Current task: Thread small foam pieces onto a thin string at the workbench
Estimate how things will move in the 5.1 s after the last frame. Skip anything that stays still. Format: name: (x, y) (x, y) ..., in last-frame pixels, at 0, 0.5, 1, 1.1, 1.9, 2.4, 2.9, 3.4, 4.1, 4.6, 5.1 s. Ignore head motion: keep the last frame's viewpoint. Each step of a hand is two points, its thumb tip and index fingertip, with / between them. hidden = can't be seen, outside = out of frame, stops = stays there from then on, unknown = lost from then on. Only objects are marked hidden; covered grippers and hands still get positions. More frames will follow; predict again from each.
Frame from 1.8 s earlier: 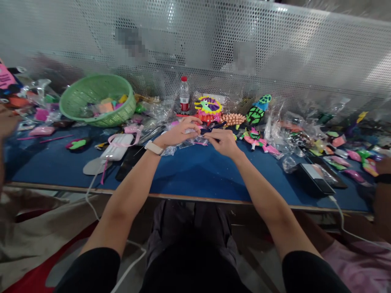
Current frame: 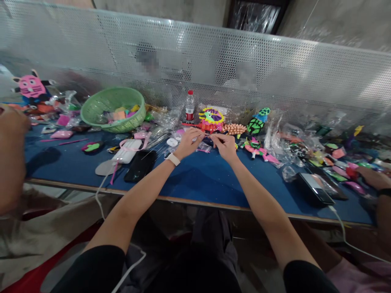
left hand: (204, 136)/(206, 139) (205, 135)/(206, 139) (205, 135)/(207, 136) (205, 135)/(207, 136) (206, 136)/(202, 144) (208, 137)/(205, 134) (208, 138)/(205, 143) (204, 138)/(206, 140) (202, 133)/(207, 128) (208, 134)/(209, 137) (206, 142)/(212, 129)

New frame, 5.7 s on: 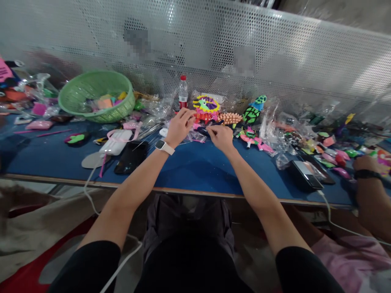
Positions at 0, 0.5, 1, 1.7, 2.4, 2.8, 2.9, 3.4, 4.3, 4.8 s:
left hand: (192, 119)/(198, 117) (200, 130)/(204, 123) (200, 129)/(203, 118) (198, 127)/(200, 120) (198, 127)/(201, 123) (198, 127)/(201, 122) (198, 127)/(200, 122) (194, 129)/(201, 126) (196, 124)/(199, 119) (198, 125)/(198, 125)
right hand: (207, 128)/(205, 132) (207, 126)/(207, 133) (207, 127)/(207, 135) (204, 124)/(203, 132) (204, 129)/(200, 131) (205, 130)/(200, 131) (205, 130)/(200, 131) (204, 131)/(199, 133) (200, 123)/(202, 134) (200, 125)/(199, 133)

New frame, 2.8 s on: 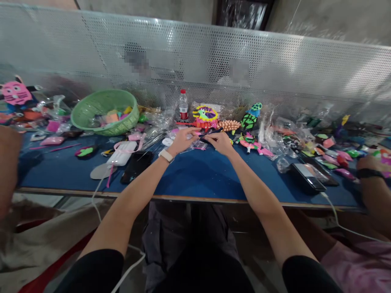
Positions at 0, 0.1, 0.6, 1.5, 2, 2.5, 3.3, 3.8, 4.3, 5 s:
left hand: (200, 135)/(201, 130) (199, 135)/(201, 130) (195, 137)/(202, 134) (197, 132)/(200, 127) (199, 133)/(199, 133) (202, 135)/(200, 125) (198, 133)/(202, 129) (199, 131)/(202, 130) (200, 138)/(201, 140) (199, 138)/(201, 136)
right hand: (206, 138)/(201, 139) (205, 138)/(201, 139) (205, 139)/(200, 140) (201, 131)/(203, 142) (201, 133)/(200, 141) (203, 134)/(200, 136) (205, 130)/(203, 136) (207, 132)/(204, 136) (205, 138)/(204, 142) (207, 131)/(207, 140)

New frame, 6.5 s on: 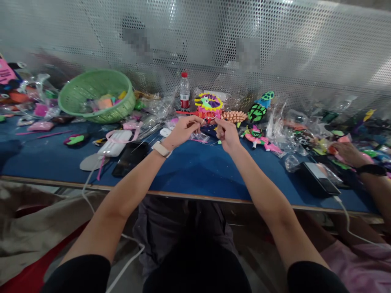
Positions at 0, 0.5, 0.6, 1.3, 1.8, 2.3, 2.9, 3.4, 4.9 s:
thin wire-like string: (209, 122) (208, 123) (207, 122) (205, 129) (206, 148) (205, 151) (205, 150) (205, 149) (210, 144)
left hand: (202, 124)/(205, 126) (202, 126)/(202, 125) (201, 122)/(201, 123) (201, 115)/(198, 122) (206, 119)/(203, 125) (204, 117)/(202, 122) (201, 117)/(199, 122) (205, 122)/(205, 122) (199, 117)/(200, 121)
right hand: (214, 112)/(210, 123) (210, 116)/(210, 126) (210, 117)/(210, 125) (207, 118)/(207, 122) (207, 124)/(206, 125) (209, 121)/(207, 123) (210, 120)/(210, 123) (208, 122)/(205, 124) (217, 116)/(214, 118)

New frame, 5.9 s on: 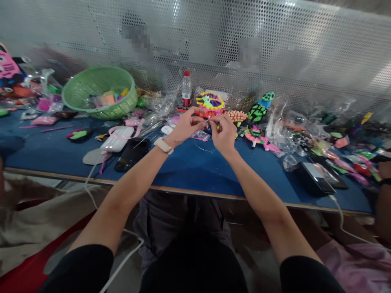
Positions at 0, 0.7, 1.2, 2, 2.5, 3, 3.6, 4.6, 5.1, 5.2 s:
left hand: (209, 123)/(207, 116) (204, 126)/(208, 121) (205, 123)/(207, 125) (202, 119)/(199, 119) (201, 122)/(206, 118) (203, 124)/(205, 120) (206, 125)/(208, 123) (205, 117)/(199, 118) (204, 122)/(203, 119) (204, 122)/(203, 122)

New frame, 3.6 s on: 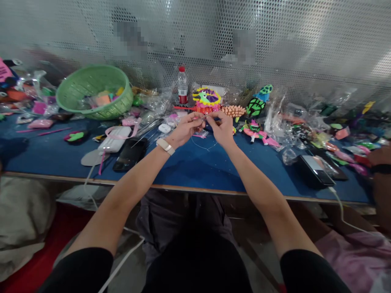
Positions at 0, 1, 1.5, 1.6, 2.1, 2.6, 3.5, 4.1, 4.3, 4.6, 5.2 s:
left hand: (203, 122)/(205, 120) (201, 113)/(196, 115) (201, 119)/(200, 116) (201, 119)/(200, 119) (200, 118)/(201, 121) (201, 122)/(202, 119) (201, 114)/(200, 123) (199, 117)/(203, 116) (199, 117)/(203, 118) (205, 119)/(205, 117) (204, 126)/(205, 123)

